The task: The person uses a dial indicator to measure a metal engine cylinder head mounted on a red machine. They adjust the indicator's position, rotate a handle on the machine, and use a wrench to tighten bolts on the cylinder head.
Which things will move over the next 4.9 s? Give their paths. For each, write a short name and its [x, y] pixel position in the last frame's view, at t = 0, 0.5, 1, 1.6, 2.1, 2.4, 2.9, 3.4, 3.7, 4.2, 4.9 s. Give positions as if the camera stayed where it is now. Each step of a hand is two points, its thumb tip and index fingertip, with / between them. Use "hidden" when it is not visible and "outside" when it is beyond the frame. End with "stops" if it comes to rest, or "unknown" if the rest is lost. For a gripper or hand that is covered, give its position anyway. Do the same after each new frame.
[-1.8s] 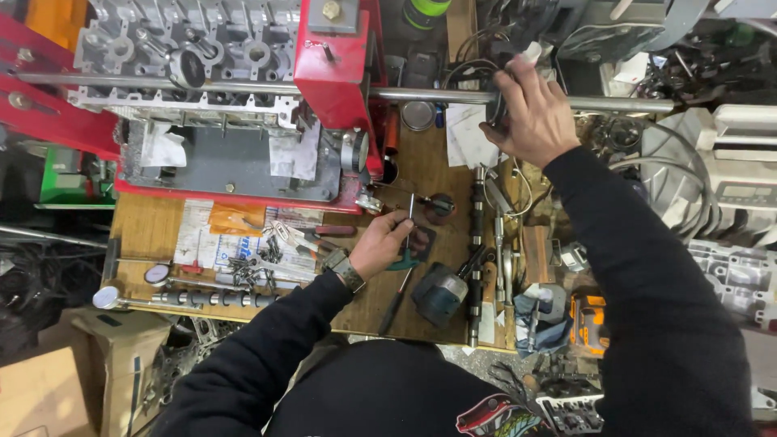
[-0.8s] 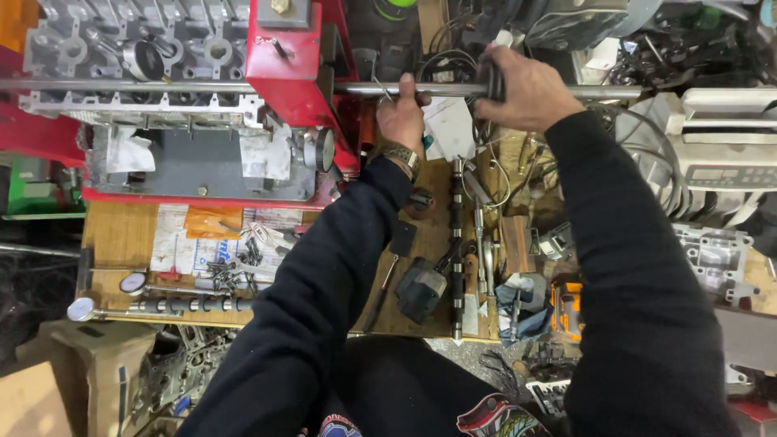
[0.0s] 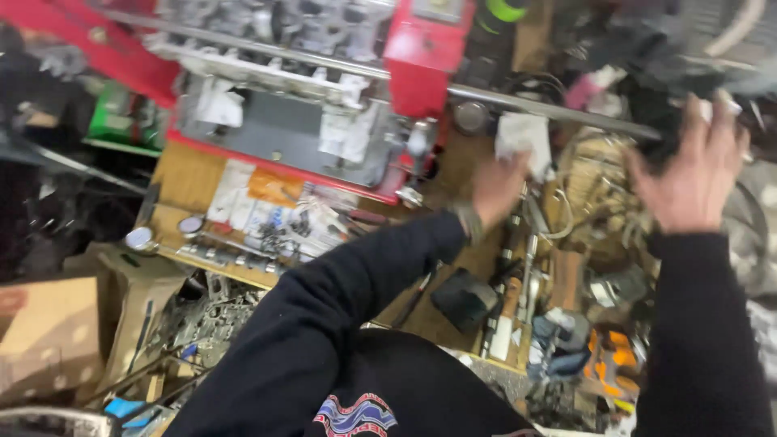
long steel bar: [379, 74] [379, 74] [379, 74] [379, 74] [379, 74] [237, 44] [251, 61] [246, 59] [257, 63] [256, 66] [282, 69]
dial indicator with collar mount: [276, 27] [276, 27] [276, 27] [276, 27] [276, 27] [276, 27] [281, 24] [205, 6] [221, 13] [208, 15] [212, 15]
teal-handled hex key with yellow tag: hidden hidden [373, 258] [354, 252] [337, 247] stops
left hand: [524, 159]/[526, 167] [379, 251]/[401, 257] [260, 247]/[276, 241] [226, 194]/[236, 188] [124, 92]/[130, 84] [145, 27]/[161, 34] [147, 20]/[164, 25] [131, 6]/[166, 28] [154, 14]/[176, 32] [155, 17]/[167, 31] [151, 12]/[167, 23]
right hand: [629, 149]/[693, 99] [365, 292]/[369, 272] [364, 273]/[368, 269] [339, 251]/[349, 254] [305, 128]/[303, 120] [285, 55]/[282, 34] [284, 56]/[291, 49] [213, 4]/outside [232, 8]/outside [219, 12]/[217, 4] [222, 12]/[220, 1]

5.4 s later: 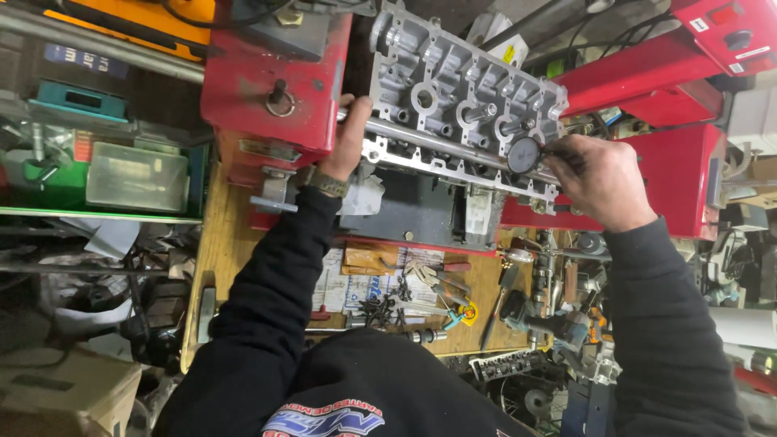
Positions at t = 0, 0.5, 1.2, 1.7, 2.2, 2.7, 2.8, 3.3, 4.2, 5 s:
long steel bar: [374, 125] [380, 123] [362, 119] [374, 123] [387, 128] [374, 121] [381, 126] [405, 125] [286, 71] [291, 64]
dial indicator with collar mount: [523, 155] [518, 151] [508, 147] [506, 143] [490, 139] [465, 130] [457, 129] [438, 120] hidden hidden
left hand: [364, 101]/[356, 101] [370, 102]/[354, 97] [355, 96]/[354, 87] [364, 103]/[355, 100] [376, 103]/[367, 124] [369, 113]/[356, 90] [370, 112]/[353, 85] [359, 105]/[352, 79] [335, 169]/[342, 145] [351, 131]/[370, 105]
right hand: [555, 165]/[552, 151] [549, 161]/[549, 146] [537, 155]/[538, 142] [537, 152]/[536, 137] [524, 148]/[523, 135] [496, 135]/[496, 125] [487, 135]/[490, 125] [473, 129]/[473, 117] [444, 119]/[441, 103] [438, 110]/[424, 91]

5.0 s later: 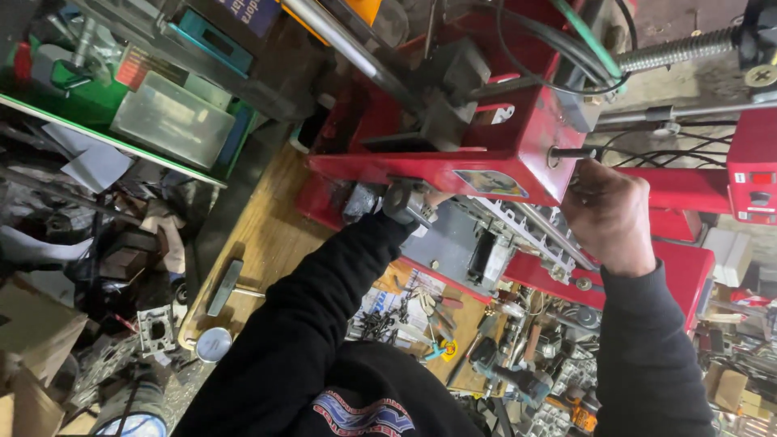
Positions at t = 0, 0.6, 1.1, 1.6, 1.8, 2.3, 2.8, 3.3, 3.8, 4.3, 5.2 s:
long steel bar: [382, 79] [383, 79] [377, 87] [385, 76] [391, 80] [401, 86] [415, 84] [408, 92] [414, 82] [414, 77] [403, 78]
left hand: [434, 164]/[457, 146] [404, 182]/[416, 170] [424, 194]/[438, 186] [445, 199]/[453, 193] [450, 201]/[449, 195] [442, 191]/[433, 193] [446, 181]/[459, 183] [460, 175]/[454, 176] [433, 178]/[447, 172] [466, 185]/[463, 180] [437, 178]/[432, 183]
right hand: [561, 185]/[555, 165] [571, 192]/[559, 163] [561, 189]/[553, 177] [568, 195]/[558, 173] [560, 195]/[564, 179] [550, 193]/[557, 165] [537, 188]/[557, 184] [488, 194]/[503, 194] [501, 190]/[504, 191] [504, 194]/[509, 189] [512, 189]/[516, 181]

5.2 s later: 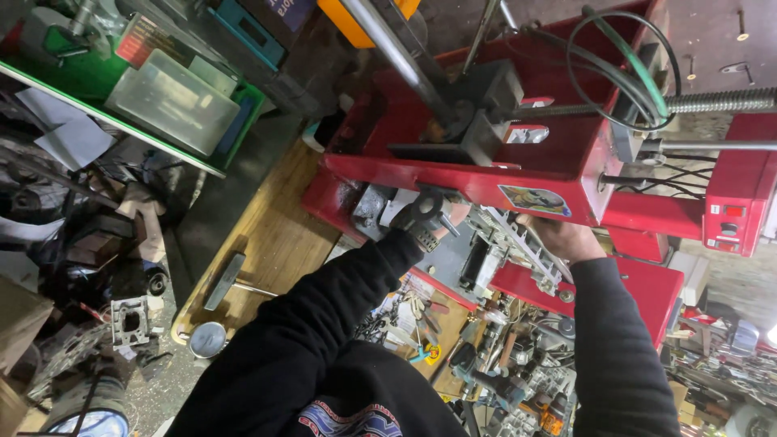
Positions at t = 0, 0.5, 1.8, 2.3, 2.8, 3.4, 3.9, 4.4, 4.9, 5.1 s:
long steel bar: [425, 89] [434, 122] hidden [525, 92] stops
steel combination wrench: hidden hidden [483, 357] [534, 344] [583, 332] [590, 305] [585, 312] [590, 310] [587, 312] [588, 327]
left hand: [445, 192]/[439, 196] [458, 213]/[450, 213] [475, 366]/[481, 346] [489, 385]/[485, 360] [627, 369]/[627, 335] [627, 333]/[617, 307] [614, 310]/[602, 290] [629, 318]/[614, 291] [628, 317]/[619, 288] [624, 315]/[614, 287]
right hand: [525, 214]/[530, 207] [533, 260]/[542, 263] [465, 394]/[470, 379] [446, 355]/[452, 347] [590, 362]/[580, 362] [606, 339]/[593, 341] [618, 354]/[607, 348] [617, 351]/[603, 351] [613, 346]/[600, 348] [633, 367]/[626, 358]

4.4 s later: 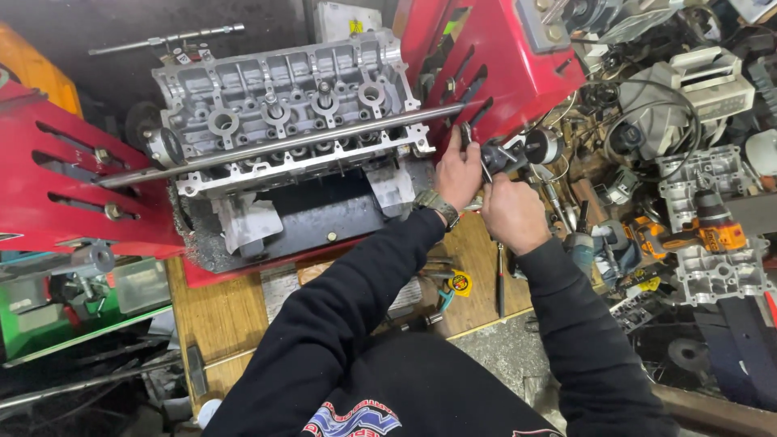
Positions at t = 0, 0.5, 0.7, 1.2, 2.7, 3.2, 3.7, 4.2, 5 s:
steel combination wrench: [478, 160] [477, 165] [484, 179] [480, 175] [480, 116] [476, 92] [468, 75] [463, 68] [458, 115]
left hand: [475, 145]/[459, 131] [471, 146]/[453, 126] [471, 146]/[456, 128] [468, 144]/[453, 131] [457, 100]/[455, 99] [458, 94]/[468, 92] [450, 81]/[460, 92] [446, 76]/[450, 82] [373, 147]/[390, 137]
right hand: [491, 188]/[497, 193] [486, 186]/[493, 193] [488, 198]/[494, 190] [498, 200]/[481, 217] [490, 143]/[486, 125] [475, 97]/[473, 88] [453, 70]/[470, 55] [454, 54]/[473, 38] [468, 130]/[470, 133]

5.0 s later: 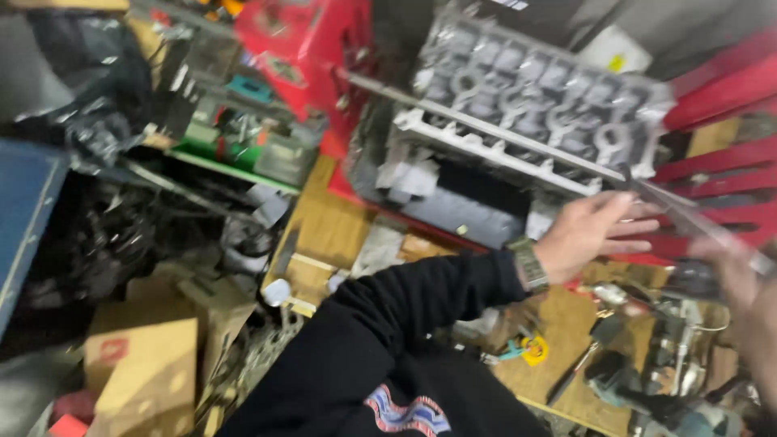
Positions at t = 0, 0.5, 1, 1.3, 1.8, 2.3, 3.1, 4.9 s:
steel combination wrench: [692, 218] [380, 135] [373, 115] [379, 126] [375, 136] [388, 127] [379, 127] [449, 37]
left hand: [621, 198]/[638, 199] [364, 116]/[370, 114] [377, 113]/[380, 105] [380, 118]/[392, 104] [391, 133]/[400, 119] [391, 125]/[404, 114] [384, 127]/[394, 116] [421, 80]/[431, 40]
right hand: [709, 246]/[705, 248] [383, 165]/[381, 147] [358, 129]/[354, 113] [342, 137]/[366, 133] [323, 181]/[341, 141] [348, 164]/[368, 149] [345, 178]/[360, 149] [481, 8]/[470, 18]

